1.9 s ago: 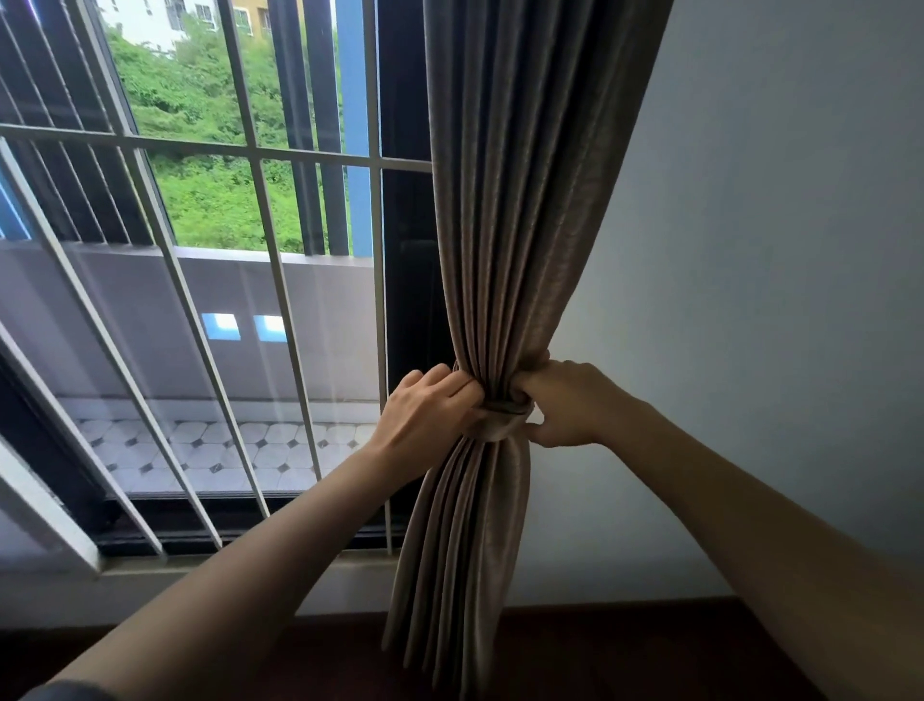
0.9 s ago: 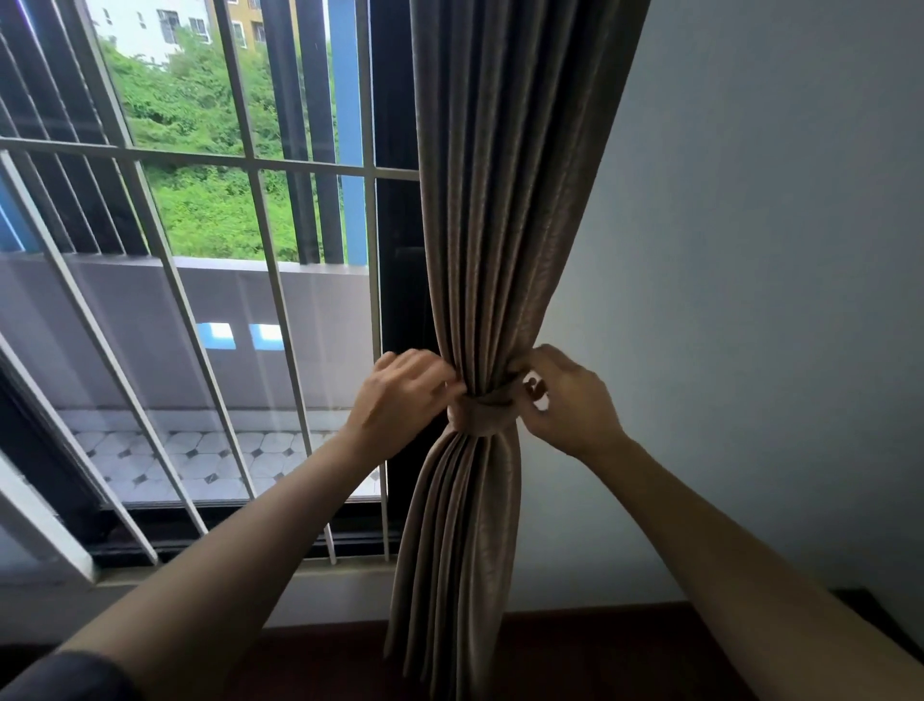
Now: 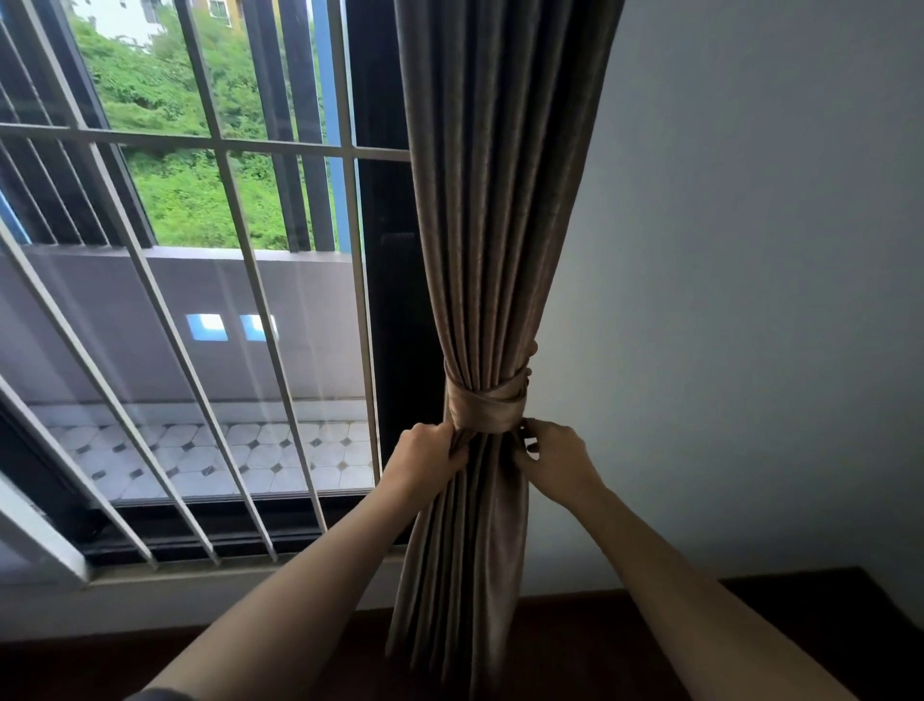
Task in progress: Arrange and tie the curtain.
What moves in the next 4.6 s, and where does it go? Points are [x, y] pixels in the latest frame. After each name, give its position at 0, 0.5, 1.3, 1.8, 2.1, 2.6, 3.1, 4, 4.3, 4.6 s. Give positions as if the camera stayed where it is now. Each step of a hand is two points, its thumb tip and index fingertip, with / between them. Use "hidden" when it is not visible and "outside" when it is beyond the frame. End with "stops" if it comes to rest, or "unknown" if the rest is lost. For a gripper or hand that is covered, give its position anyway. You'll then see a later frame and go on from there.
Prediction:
brown pleated curtain: [487, 275] [492, 275] [498, 277] [440, 322] hidden hidden hidden hidden hidden hidden
left hand: [465, 439]/[443, 445] [462, 455]/[439, 464] [419, 408]/[400, 420] [53, 295]/[33, 266] outside outside unknown
right hand: [514, 447]/[515, 445] [495, 445]/[511, 461] [475, 430]/[484, 433] [97, 331]/[125, 288] outside outside outside outside outside outside

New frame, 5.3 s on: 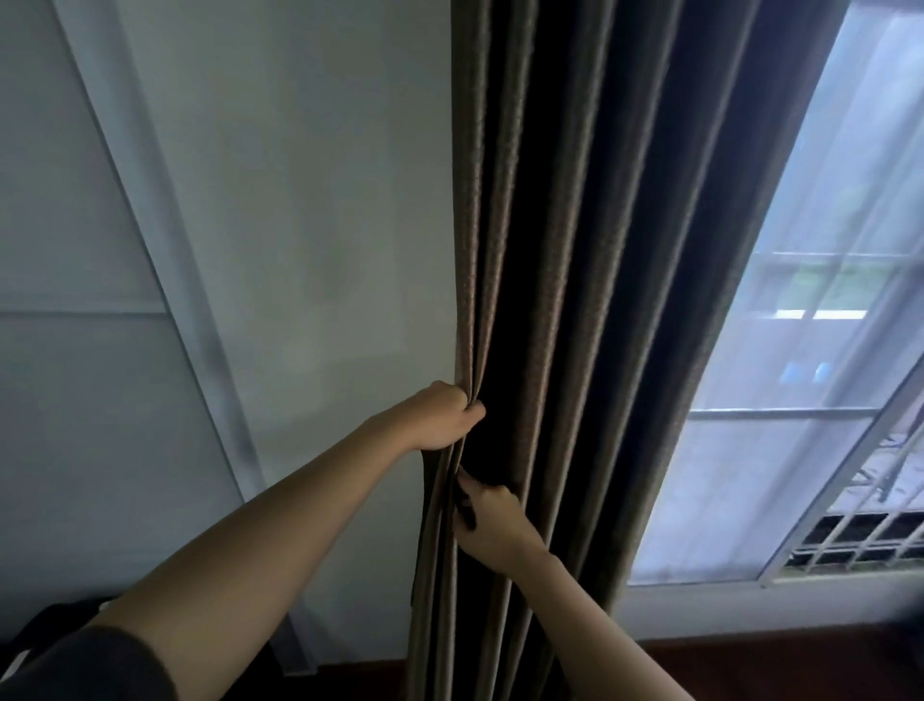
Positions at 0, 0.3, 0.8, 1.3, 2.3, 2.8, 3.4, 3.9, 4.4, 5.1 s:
brown pleated curtain: [585, 311] [581, 296] [589, 290] [583, 296] [582, 303] [581, 305] [586, 312] [590, 309] [546, 298] [547, 300]
left hand: [485, 404]/[464, 426] [477, 405]/[458, 431] [506, 412]/[481, 437] [501, 412]/[482, 437] [514, 414]/[494, 439] [515, 420]/[501, 439] [544, 421]/[525, 445] [519, 433]/[502, 452] [551, 427]/[531, 447] [532, 454]/[540, 425]
right hand: [465, 497]/[461, 453] [520, 414]/[547, 369] [493, 495]/[484, 465] [572, 369]/[615, 329] [551, 453]/[563, 404] [579, 422]/[578, 394] [526, 500]/[519, 458] [672, 402]/[719, 371] [547, 497]/[529, 431] [574, 439]/[555, 400]

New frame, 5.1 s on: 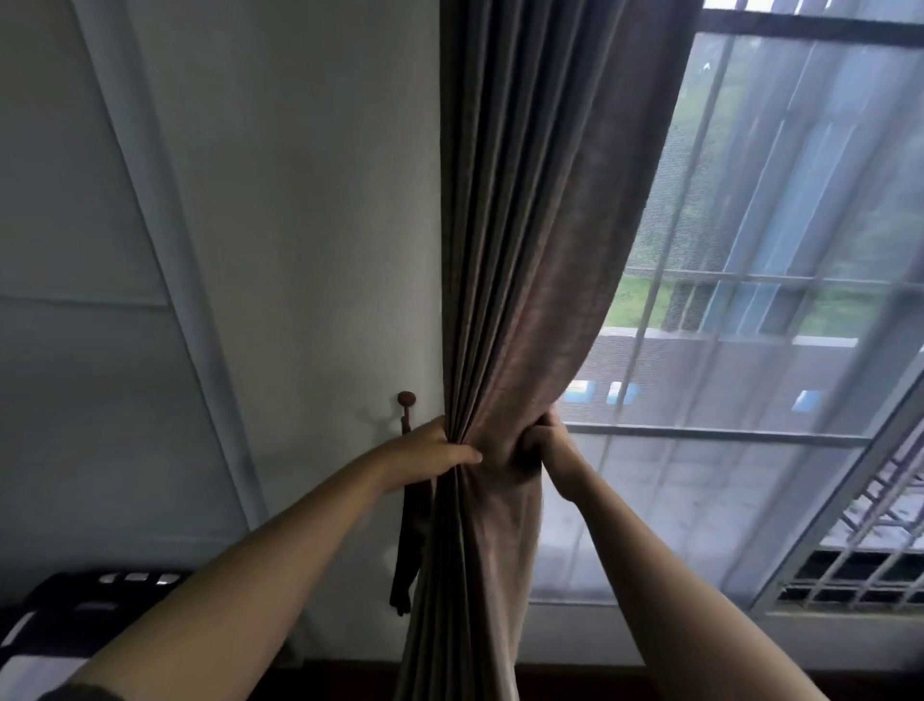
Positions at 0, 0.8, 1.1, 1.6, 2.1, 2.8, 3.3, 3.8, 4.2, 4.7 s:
brown pleated curtain: [520, 311] [510, 297] [516, 300] [513, 302] [528, 302] [389, 300] [364, 305] [459, 319] [476, 309] [503, 303]
brown fabric tieback: [411, 535] [411, 535] [411, 535] [411, 535] [411, 535] [415, 499] [416, 483] [488, 505] [576, 474] [545, 494]
left hand: [482, 455]/[496, 428] [479, 409]/[484, 409] [491, 401]/[472, 395] [501, 421]/[499, 425] [557, 430]/[515, 393] [420, 406]/[415, 399] [394, 408]/[399, 398] [477, 430]/[458, 424] [498, 407]/[489, 404] [521, 373]/[490, 356]
right hand: [527, 444]/[516, 406] [516, 425]/[517, 421] [506, 431]/[491, 406] [487, 465]/[490, 412] [432, 473]/[484, 430] [426, 466]/[436, 429] [404, 449]/[415, 443] [461, 456]/[471, 480] [524, 441]/[550, 448] [512, 457]/[502, 441]

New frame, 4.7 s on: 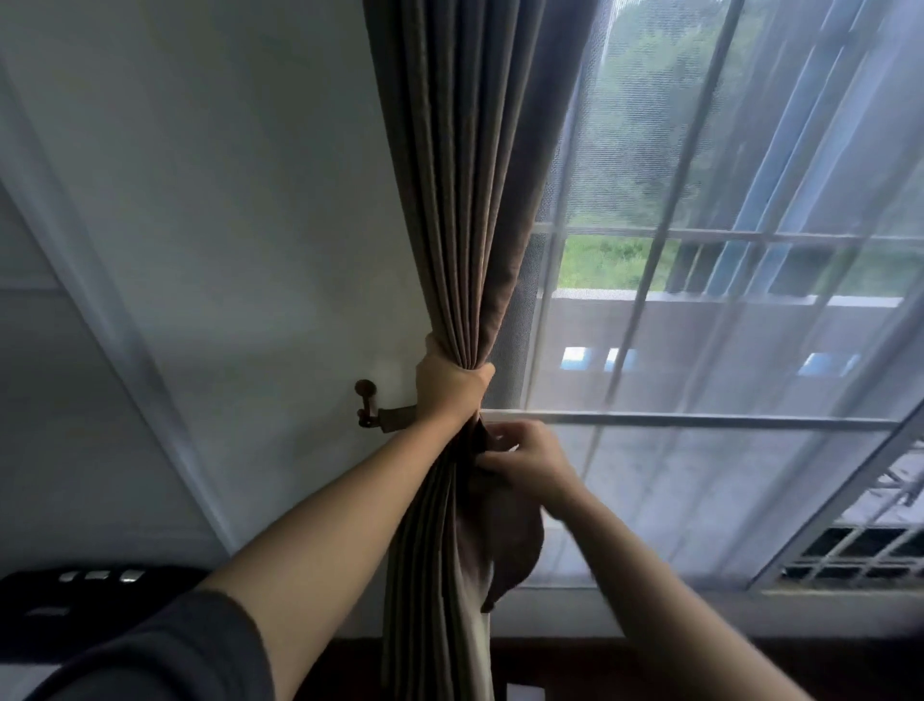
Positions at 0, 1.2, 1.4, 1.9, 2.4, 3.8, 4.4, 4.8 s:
brown pleated curtain: [468, 275] [481, 283] [478, 290] [472, 301] [470, 313] [466, 313] [456, 312] [458, 302]
brown fabric tieback: [513, 513] [452, 437] [460, 436] [445, 448] [448, 471] [449, 480] [433, 488] [429, 484]
left hand: [490, 361]/[455, 340] [495, 372]/[473, 365] [474, 395]/[473, 375] [423, 434]/[431, 435] [431, 452]/[440, 454] [421, 458]/[437, 456] [481, 519]/[455, 541] [472, 497]/[456, 501]
right hand: [477, 463]/[466, 443] [434, 432]/[467, 435] [442, 436]/[475, 430] [438, 457]/[464, 443] [471, 459]/[458, 451] [477, 453]/[469, 453] [473, 464]/[459, 465] [475, 452]/[461, 456]

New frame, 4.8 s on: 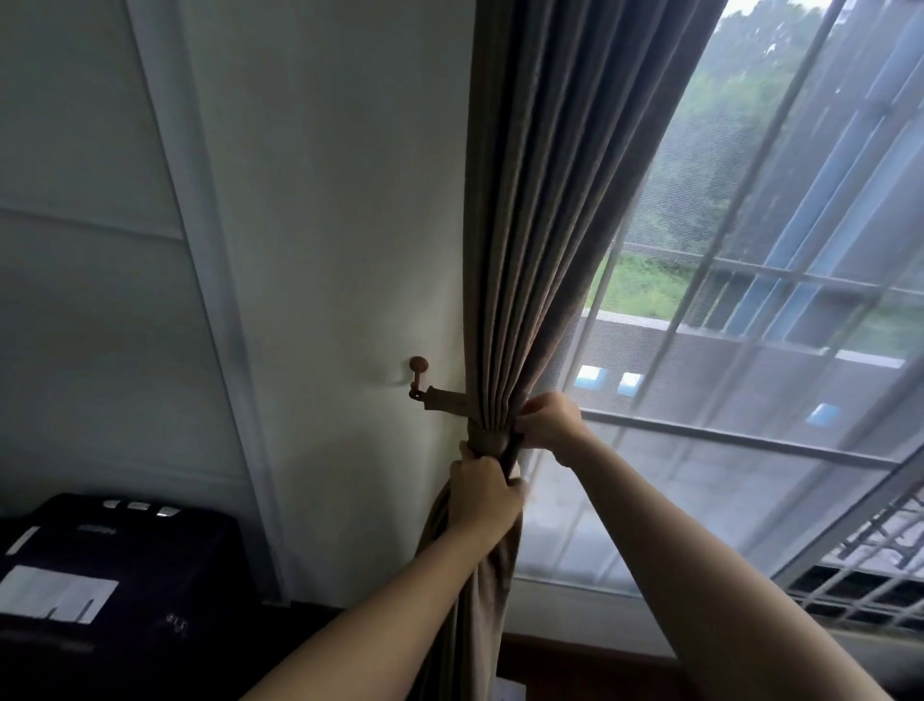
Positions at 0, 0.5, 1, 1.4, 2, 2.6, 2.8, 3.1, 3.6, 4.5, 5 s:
brown pleated curtain: [523, 296] [520, 297] [521, 303] [530, 297] [540, 302] [540, 304] [539, 307] [537, 303] [531, 305] [441, 331] [491, 337]
brown fabric tieback: [491, 441] [484, 432] [483, 455] [473, 450] [468, 436] [476, 427] [477, 431] [479, 432] [470, 426] stops
left hand: [515, 465]/[497, 470] [494, 443]/[487, 477] [475, 444]/[461, 449] [448, 448]/[428, 445] [395, 405]/[405, 406] [418, 374]/[413, 376] [417, 382]/[416, 384] [418, 389]/[418, 390] [409, 413]/[407, 403] [408, 462]/[401, 438] [449, 470]/[443, 453]
right hand: [521, 428]/[510, 428] [515, 426]/[510, 418] [487, 393]/[527, 363] [502, 394]/[531, 363] [514, 392]/[538, 360] [510, 386]/[536, 358] [511, 387]/[537, 360] [510, 387]/[535, 362] [514, 422]/[528, 403] [427, 459]/[419, 431] [481, 460]/[488, 440]

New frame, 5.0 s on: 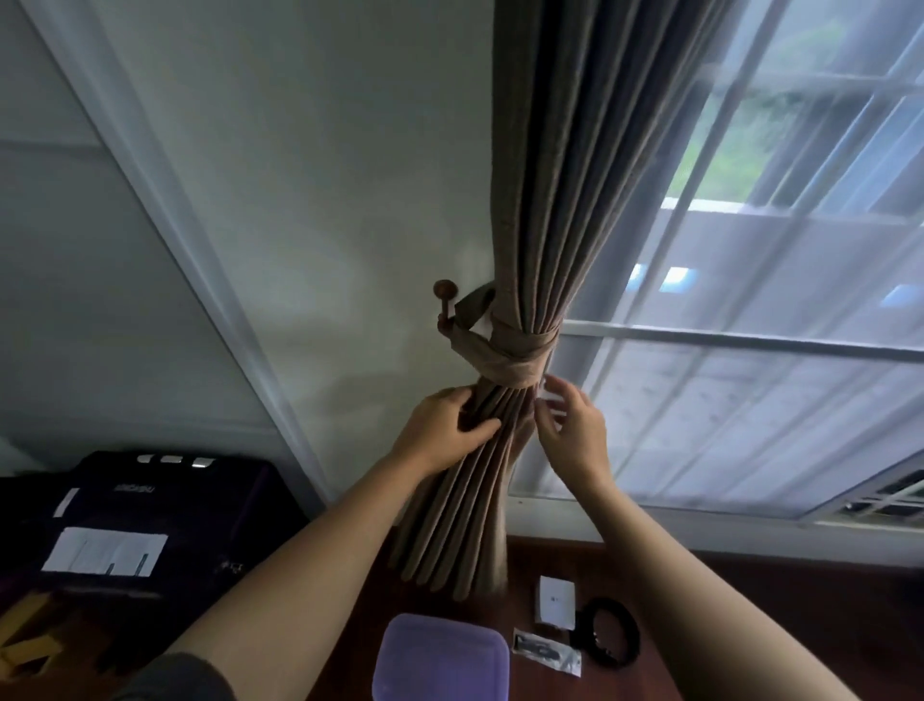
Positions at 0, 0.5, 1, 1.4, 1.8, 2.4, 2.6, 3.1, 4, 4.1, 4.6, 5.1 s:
brown pleated curtain: [541, 246] [548, 234] [556, 219] [544, 211] [557, 206] [555, 207] [551, 216] [550, 229] [545, 240] [545, 246] [535, 265] [535, 265]
brown fabric tieback: [511, 357] [511, 357] [530, 363] [521, 358] [529, 358] [530, 357] [531, 354] [529, 354] [529, 354] [529, 354] [529, 354] hidden
left hand: [496, 418]/[486, 396] [510, 404]/[499, 416] [509, 360]/[505, 340] [500, 347]/[496, 351] [500, 327]/[505, 321] [512, 322]/[506, 324] [500, 363]/[488, 352] [521, 391]/[503, 391] [519, 394]/[498, 403] [519, 399]/[498, 406] [472, 508]/[451, 502] [436, 669]/[416, 662]
right hand: [533, 402]/[539, 376] [545, 395]/[548, 400] [559, 352]/[563, 332] [554, 328]/[560, 322] [568, 330]/[568, 322] [586, 311]/[580, 311] [580, 390]/[574, 389] [527, 443]/[541, 454] [531, 377]/[528, 386] [539, 383]/[544, 385] [589, 504]/[581, 523] [543, 648]/[552, 652]

